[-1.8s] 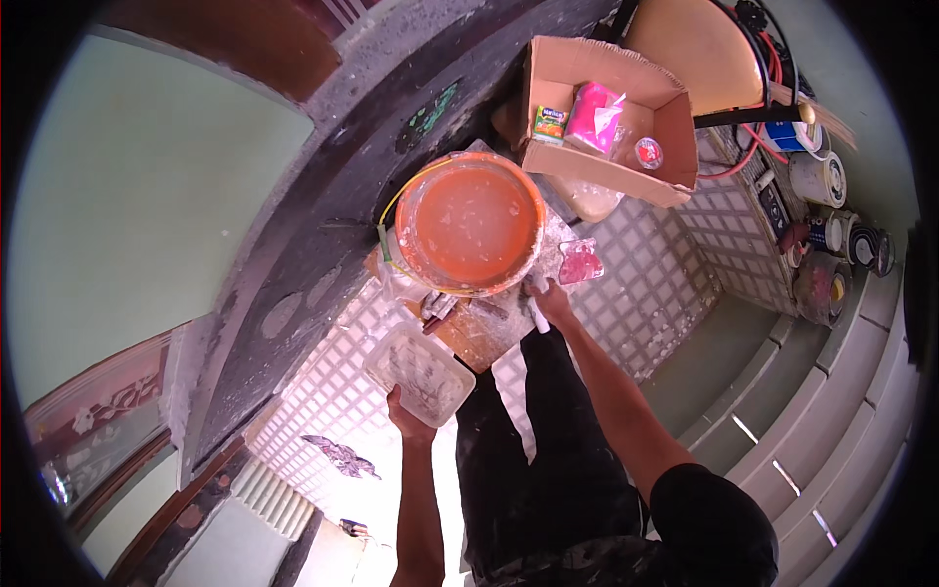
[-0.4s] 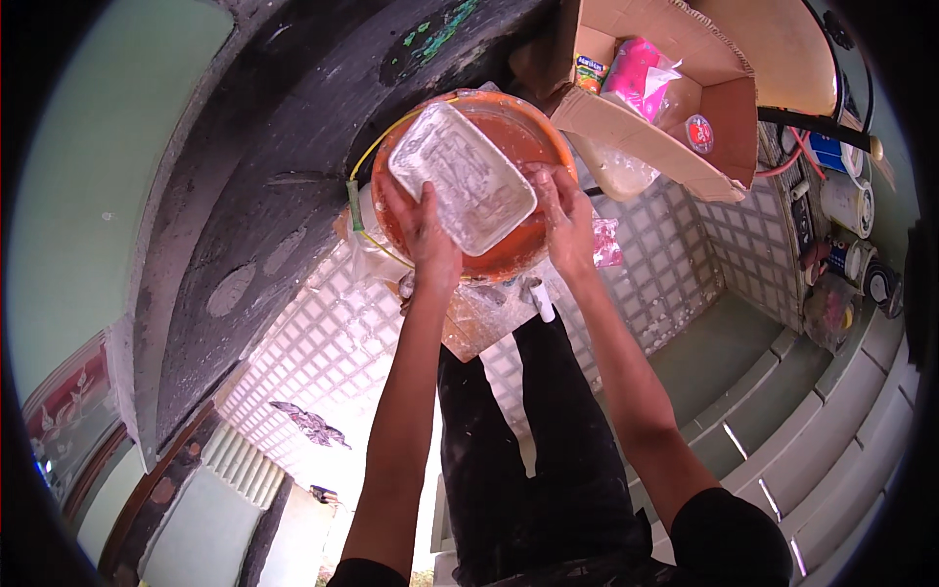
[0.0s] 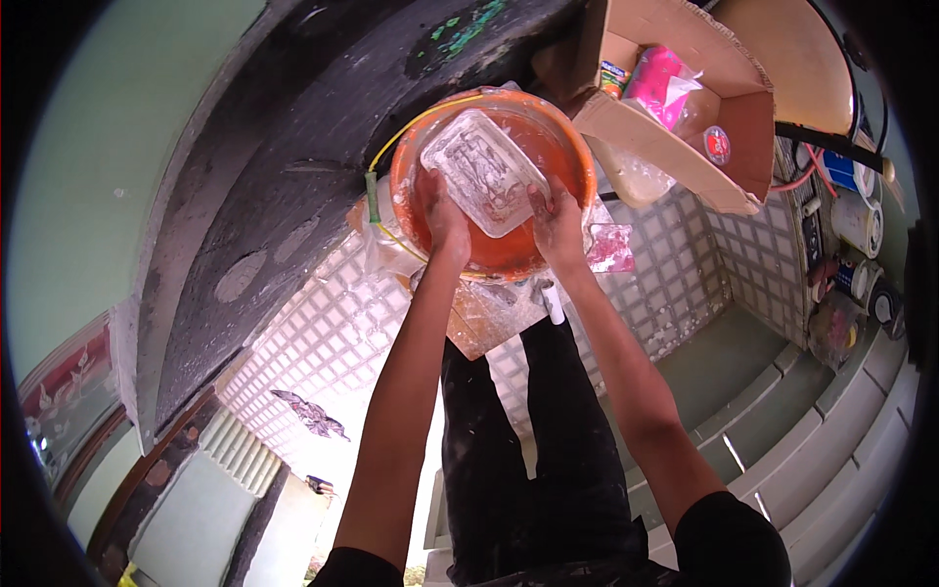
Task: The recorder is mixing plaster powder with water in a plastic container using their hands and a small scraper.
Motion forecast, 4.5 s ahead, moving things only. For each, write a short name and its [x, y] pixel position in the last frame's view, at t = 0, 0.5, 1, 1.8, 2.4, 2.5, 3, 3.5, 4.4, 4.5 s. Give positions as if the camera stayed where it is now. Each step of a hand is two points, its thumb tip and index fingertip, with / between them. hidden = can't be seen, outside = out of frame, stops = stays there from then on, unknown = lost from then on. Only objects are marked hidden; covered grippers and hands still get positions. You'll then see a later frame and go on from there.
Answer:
clear rectangular plastic container: [484, 172] [490, 167] [492, 169] [486, 178] [481, 174] [479, 175] [493, 171] [492, 183] [468, 180] [457, 182]
left hand: [429, 170]/[427, 159] [437, 174]/[430, 167] [455, 180]/[446, 167] [424, 188]/[423, 177] [423, 186]/[419, 174] [424, 184]/[420, 172] [441, 186]/[429, 173] [420, 190]/[410, 170] [430, 183]/[425, 157] [421, 183]/[418, 157]
right hand: [528, 184]/[530, 175] [561, 179]/[541, 163] [550, 180]/[548, 159] [552, 168]/[548, 170] [548, 168]/[538, 172] [542, 168]/[530, 174] [563, 167]/[553, 162] [552, 205]/[550, 181] [522, 181]/[511, 172] [518, 175]/[505, 170]

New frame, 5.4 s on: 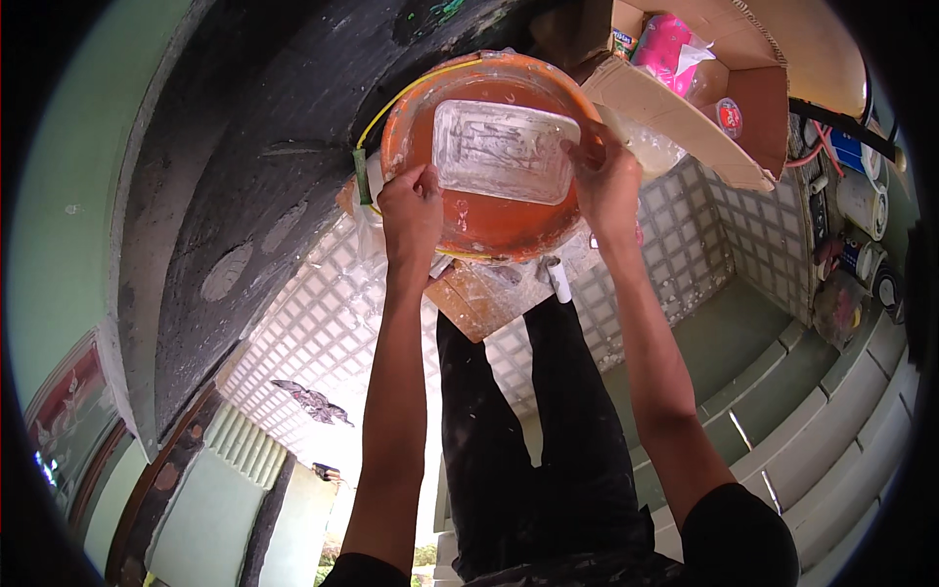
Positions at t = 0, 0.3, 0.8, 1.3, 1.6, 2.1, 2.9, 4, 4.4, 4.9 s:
clear rectangular plastic container: [505, 151] [504, 159] [528, 158] [515, 154] [503, 158] [504, 154] [512, 189] [463, 306] [400, 322] [368, 335]
left hand: [431, 169]/[423, 167] [436, 175]/[435, 174] [470, 177]/[466, 175] [445, 174]/[441, 174] [429, 180]/[424, 176] [432, 176]/[423, 171] [425, 209]/[420, 200] [366, 324]/[418, 253] [323, 336]/[361, 275] [305, 351]/[333, 301]
right hand: [574, 147]/[584, 121] [571, 147]/[576, 130] [582, 142]/[590, 122] [584, 139]/[589, 127] [578, 148]/[582, 135] [579, 148]/[583, 135] [594, 185]/[595, 175] [598, 338]/[600, 311] [565, 209]/[559, 184] [517, 119]/[493, 126]

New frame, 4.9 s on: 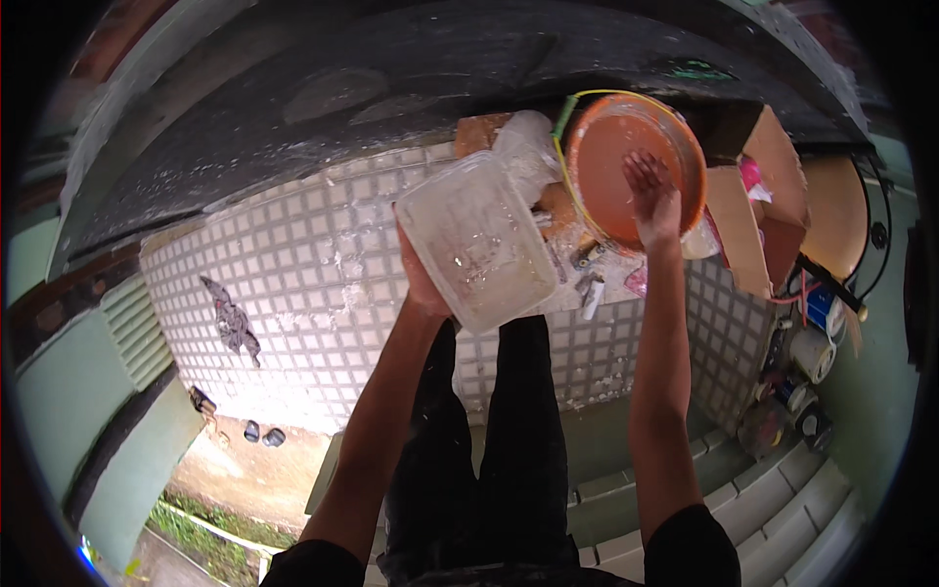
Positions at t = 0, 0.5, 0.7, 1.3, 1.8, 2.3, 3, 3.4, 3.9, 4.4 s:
clear rectangular plastic container: [477, 241] [506, 240] [543, 233] [605, 212] [600, 208] [553, 215] [450, 245] [418, 269] [423, 274] [427, 266]
left hand: [388, 220]/[457, 191] [423, 207]/[490, 189] [467, 193]/[525, 174] [532, 156]/[609, 148] [532, 154]/[587, 147] [479, 176]/[539, 159] [379, 224]/[433, 200] [353, 245]/[412, 222] [361, 251]/[412, 230] [364, 245]/[414, 225]
right hand: [663, 163]/[642, 156] [635, 167]/[615, 160] [668, 167]/[644, 156] [672, 180]/[638, 194] [730, 219]/[723, 200] [688, 207]/[693, 198] [531, 279]/[536, 259] [518, 200]/[524, 182] [517, 205]/[512, 196] [513, 168]/[524, 139]

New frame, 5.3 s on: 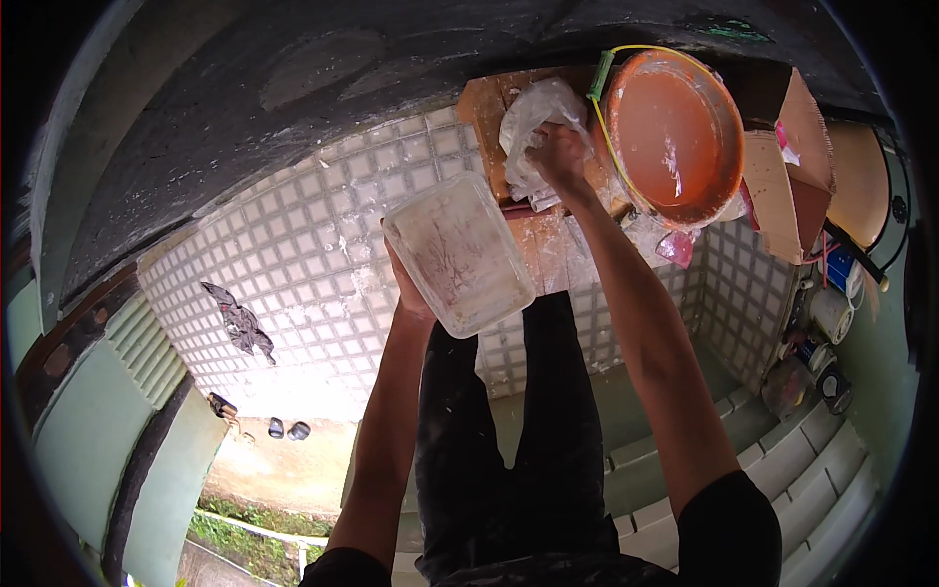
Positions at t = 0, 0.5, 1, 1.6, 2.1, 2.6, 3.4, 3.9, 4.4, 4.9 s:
clear rectangular plastic container: [458, 254] [479, 239] [520, 216] [527, 213] hidden hidden hidden [499, 217] [475, 243] [460, 256]
left hand: [378, 241]/[437, 206] [398, 222]/[458, 190] [430, 184]/[511, 156] [443, 169]/[522, 147] unknown
right hand: [523, 148]/[533, 132] [551, 148]/[570, 137] [558, 176]/[567, 157] [546, 188]/[542, 155] [557, 279]/[547, 246] [548, 283]/[526, 239] [562, 248]/[555, 210] [571, 222]/[563, 187] [525, 149]/[535, 125] [519, 160]/[529, 132]

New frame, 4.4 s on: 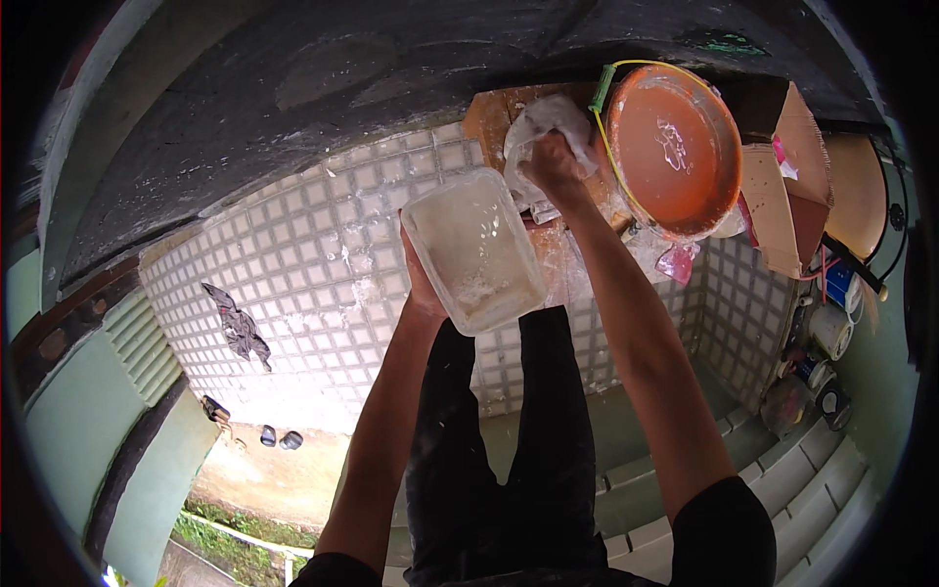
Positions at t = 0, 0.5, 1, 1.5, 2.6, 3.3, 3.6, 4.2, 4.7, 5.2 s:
clear rectangular plastic container: [472, 251] [457, 264] [463, 265] [461, 266] [466, 268] [460, 280] [469, 293] [511, 313] [601, 390] [650, 477]
plastic bag of white plaster powder: [547, 141] [539, 145] [547, 146] [555, 152] [558, 199] [553, 200] [558, 203] [731, 293] stops
left hand: [397, 222]/[454, 202] [382, 250]/[434, 220] [387, 242]/[445, 219] [387, 241]/[447, 218] [396, 246]/[449, 222] [387, 259]/[444, 230] [398, 263]/[458, 242] [429, 262]/[508, 247] [500, 298]/[638, 291] [556, 468]/[723, 368]
right hand: [524, 164]/[534, 140] [518, 175]/[528, 148] [526, 176]/[541, 152] [552, 222]/[548, 208] [548, 203]/[551, 184] [550, 214]/[562, 202] [553, 213]/[571, 205] [619, 237]/[621, 225] [695, 436]/[734, 383] [711, 517]/[767, 470]

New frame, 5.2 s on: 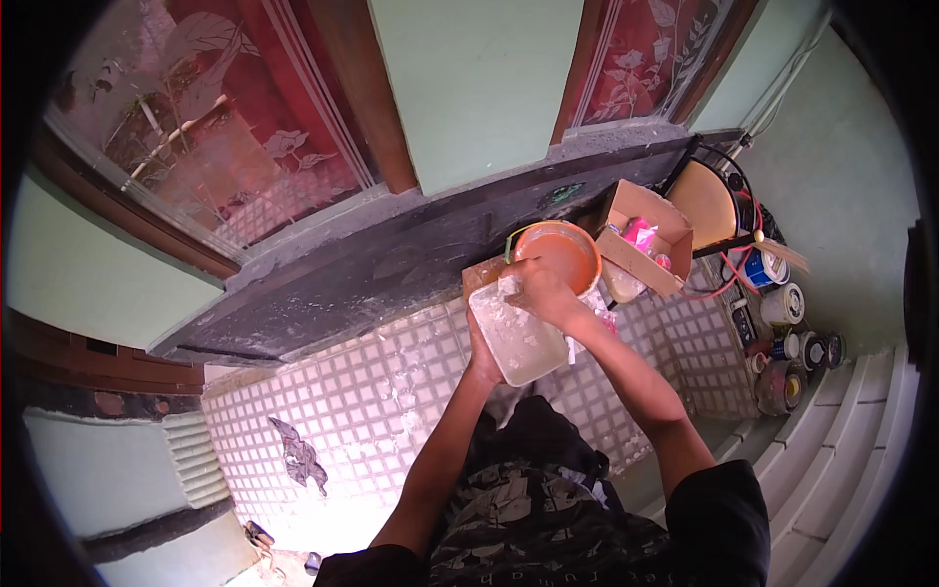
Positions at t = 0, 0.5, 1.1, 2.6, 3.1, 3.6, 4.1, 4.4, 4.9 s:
clear rectangular plastic container: [518, 332] [517, 323] [539, 320] [526, 316] stops
left hand: [467, 301]/[516, 290] [461, 304]/[512, 281] [483, 297]/[530, 275] [472, 301]/[522, 277] stops
right hand: [507, 302]/[505, 282] [542, 337]/[525, 317] [531, 316]/[511, 294] [566, 351]/[532, 340] [522, 305]/[499, 297] [552, 303]/[520, 298] [539, 313]/[515, 302] [532, 310]/[517, 295] [545, 311]/[531, 293]

